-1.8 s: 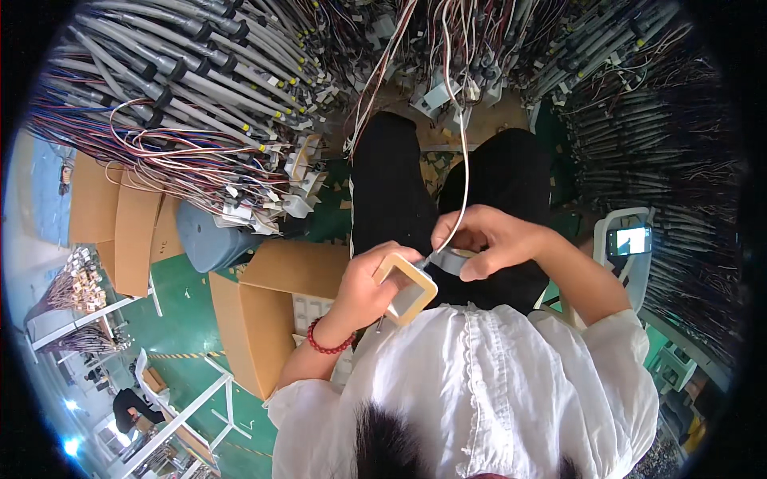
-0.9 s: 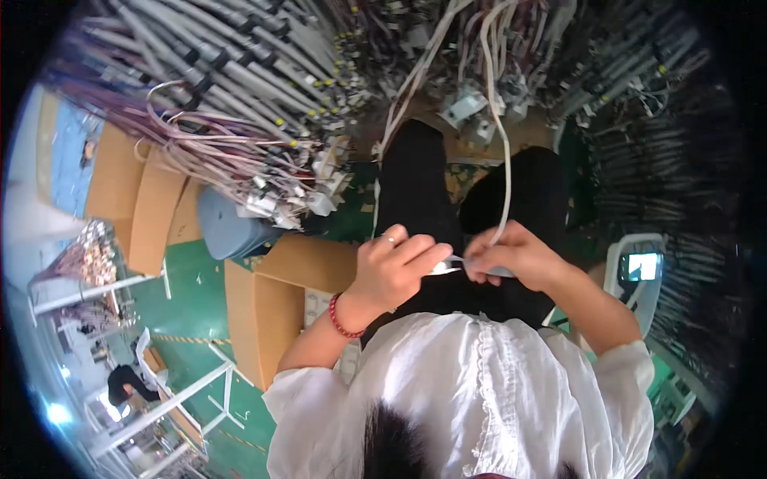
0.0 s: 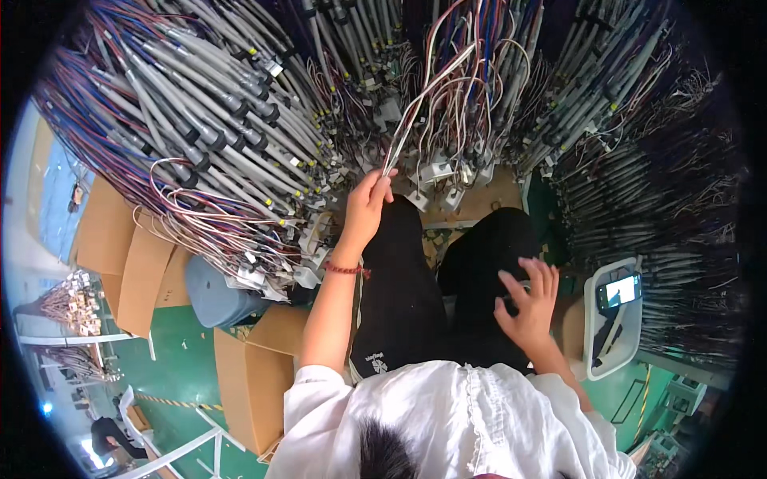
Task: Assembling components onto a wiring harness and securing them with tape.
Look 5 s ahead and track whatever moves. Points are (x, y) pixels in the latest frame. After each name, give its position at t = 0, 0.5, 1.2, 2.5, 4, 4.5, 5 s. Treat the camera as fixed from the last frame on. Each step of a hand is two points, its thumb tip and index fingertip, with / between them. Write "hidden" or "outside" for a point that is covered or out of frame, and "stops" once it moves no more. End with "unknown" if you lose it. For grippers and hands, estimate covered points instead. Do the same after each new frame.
white plastic housing with yellow rim: hidden hidden hidden (318, 357) (442, 310) stops
roll of gray tape: (511, 302) (526, 291) stops
red and white wire lead: (404, 129) (421, 160) (443, 263) (417, 244) (546, 228) (556, 228) (567, 235)
bunch of red and white wires: (400, 132) (390, 153) (393, 187) (391, 171) stops
left hand: (388, 180)/(394, 173) (380, 200)/(395, 204) (404, 236)/(374, 211) (316, 374)/(310, 359) (438, 305)/(438, 281) (439, 309)/(446, 289) (436, 308)/(444, 291)
right hand: (506, 300)/(508, 277) (401, 188)/(398, 193) (421, 337)/(417, 335) (390, 324)/(391, 322) (473, 301)/(474, 290) (475, 298)/(475, 288) (478, 305)/(481, 299)

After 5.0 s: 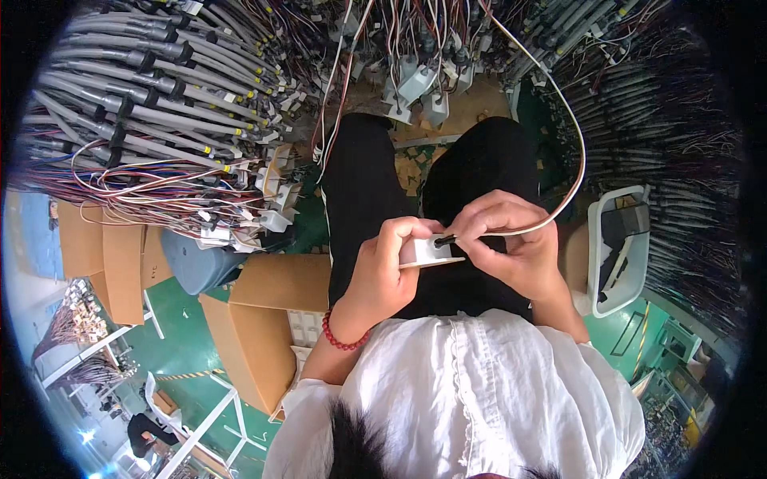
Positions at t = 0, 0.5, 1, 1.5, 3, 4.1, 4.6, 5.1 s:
white plastic housing with yellow rim: (428, 251) (425, 258) (438, 258) (436, 232) (463, 121) (483, 129) (474, 131) (459, 148)
red and white wire lead: (582, 156) (604, 171) (592, 149) (509, 143) (463, 173) (480, 176) (467, 177) (445, 168)
left hand: (415, 248)/(421, 228) (447, 269)/(430, 236) (451, 268)/(427, 222) (426, 219)/(422, 211) (424, 237)/(434, 228) (413, 213)/(454, 188) (408, 242)/(438, 208) (377, 267)/(406, 230)
right hand: (466, 245)/(469, 238) (460, 262)/(460, 249) (462, 248)/(459, 232) (458, 189)/(423, 198) (448, 206)/(437, 203) (446, 215)/(444, 214) (461, 200)/(471, 200) (438, 230)/(426, 220)

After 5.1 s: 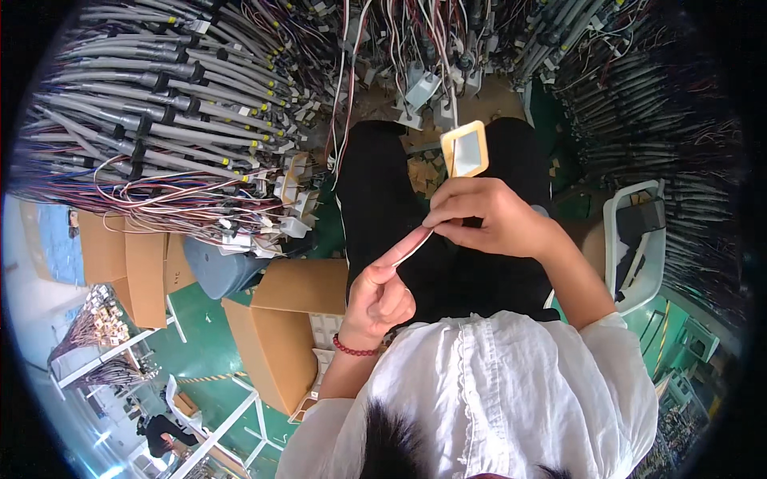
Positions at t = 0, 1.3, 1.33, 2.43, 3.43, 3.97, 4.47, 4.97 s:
white plastic housing with yellow rim: (465, 151) (478, 149) (475, 149) (477, 139) (482, 153) (480, 156) (475, 141) (456, 139)
dark foam pad: hidden hidden hidden hidden (452, 236) (453, 243) (452, 221) (447, 217)
red and white wire lead: (452, 171) (454, 181) (450, 182) (460, 190) (458, 185) (463, 194) (452, 179) (440, 181)
left hand: (389, 270)/(418, 233) (434, 232)/(436, 233) (431, 230)/(434, 232) (452, 227)/(463, 224) (435, 233)/(446, 230) (441, 240)/(446, 238) (439, 225)/(449, 221) (427, 221)/(439, 218)
right hand: (447, 232)/(435, 223) (510, 227)/(510, 214) (544, 216)/(545, 201) (652, 271)/(650, 270) (468, 235)/(459, 234) (468, 244)/(466, 243) (470, 225)/(468, 228) (460, 214)/(454, 214)

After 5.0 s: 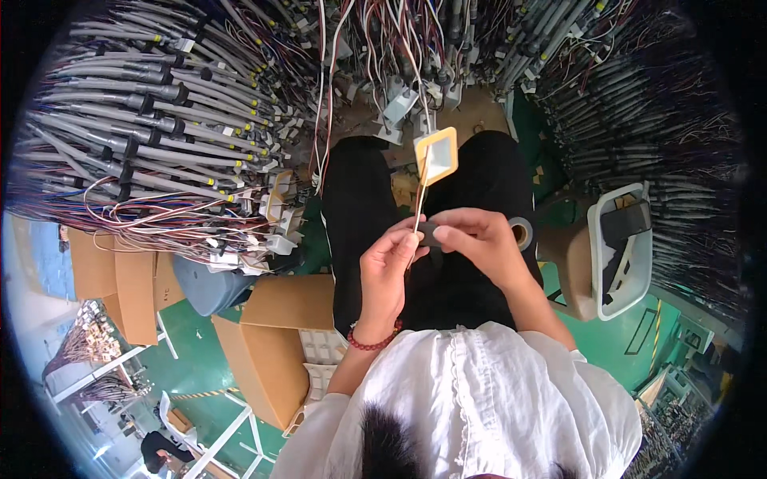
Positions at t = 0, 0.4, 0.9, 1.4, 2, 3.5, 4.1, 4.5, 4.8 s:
white plastic housing with yellow rim: (436, 156) (428, 155) (437, 157) (429, 162) (427, 167) (430, 280) (435, 269) (438, 245) (435, 224)
dark foam pad: (429, 234) (429, 221) (427, 225) (441, 233) (442, 243) (424, 250) (426, 224) (427, 207) (420, 191)
red and white wire lead: (421, 198) (426, 192) (429, 197) (442, 200) (442, 205) (522, 144) (559, 134) (480, 113) (445, 116)
left hand: (409, 238)/(421, 235) (421, 243)/(429, 237) (421, 244)/(429, 244) (434, 251)/(443, 257) (450, 263)/(447, 260) (433, 272)/(400, 202) (443, 256)/(420, 189) (423, 239)/(424, 190) (406, 212)/(426, 191)
right hand: (441, 230)/(436, 230) (447, 212)/(441, 215) (445, 218)/(437, 220) (459, 231)/(431, 222) (447, 239)/(436, 236) (432, 244)/(433, 238) (442, 237)/(440, 227) (523, 184)/(496, 178) (460, 248)/(448, 257)

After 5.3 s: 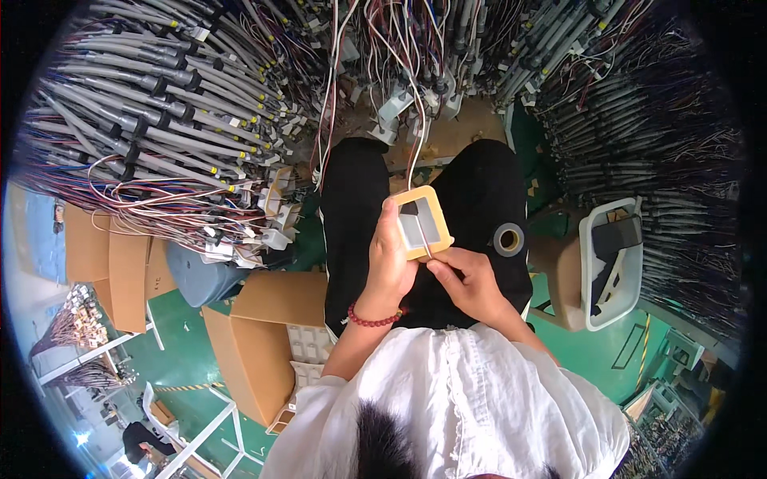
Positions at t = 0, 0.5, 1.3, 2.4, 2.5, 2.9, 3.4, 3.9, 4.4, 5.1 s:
white plastic housing with yellow rim: (419, 223) (411, 218) (411, 237) (433, 275) (433, 281) (429, 288) (424, 295) (415, 282) (416, 282) (403, 245)
roll of gray tape: (508, 239) (508, 239) (508, 239) (469, 256) (465, 262) (467, 274) (465, 290) (456, 274) (477, 296) (451, 241)
dark foam pad: (410, 208) (401, 204) hidden (441, 261) (441, 265) hidden hidden hidden hidden hidden
red and white wire lead: (423, 126) (409, 124) (413, 134) (497, 169) (500, 170) (508, 173) (525, 180) (517, 173) (527, 179) (481, 153)
left hand: (384, 203)/(420, 195) (381, 196)/(406, 180) (393, 217)/(397, 185) (444, 295)/(412, 179) (441, 292)/(413, 178) (431, 295)/(424, 180) (436, 298)/(438, 184) (424, 279)/(424, 253) (426, 276)/(421, 241) (416, 255)/(410, 266)
right hand: (431, 266)/(426, 255) (471, 250)/(450, 241) (502, 264)/(507, 226) (469, 280)/(453, 243) (467, 289)/(447, 248) (473, 304)/(443, 264) (478, 323)/(440, 291) (466, 302)/(437, 239) (495, 324)/(455, 274) (483, 217)/(445, 257)

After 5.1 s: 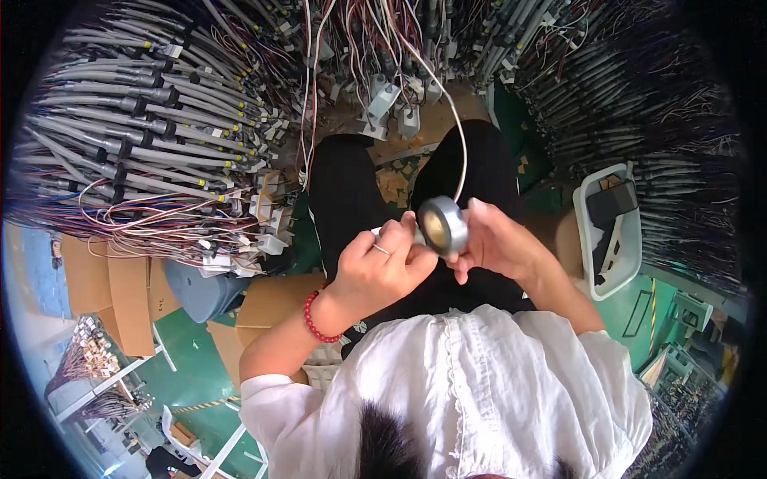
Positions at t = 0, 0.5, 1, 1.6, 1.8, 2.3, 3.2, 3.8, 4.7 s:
white plastic housing with yellow rim: (395, 235) (407, 265) (395, 272) (395, 251) (401, 269) (399, 282) (401, 280) (406, 294) (400, 288)
roll of gray tape: (442, 225) (427, 219) (456, 275) (396, 214) (419, 228) (453, 275) (452, 267) (429, 244) (444, 244)
red and white wire lead: (461, 134) (496, 152) (490, 151) (444, 148) (471, 153) (481, 166) (470, 165) (464, 161) (466, 155)
left hand: (409, 243)/(405, 254) (405, 260)/(380, 258) (403, 260)/(391, 256) (386, 255)/(384, 263) (386, 263)/(378, 269) (393, 273)/(377, 278) (399, 274)/(393, 270) (406, 285)/(415, 267) (406, 274)/(411, 256)
right hand: (471, 197)/(438, 242) (450, 269)/(426, 187) (468, 309)/(432, 262) (451, 210)/(418, 248) (455, 261)/(447, 226) (460, 303)/(437, 270) (456, 297)/(433, 263) (439, 275)/(407, 232) (437, 263)/(426, 255)

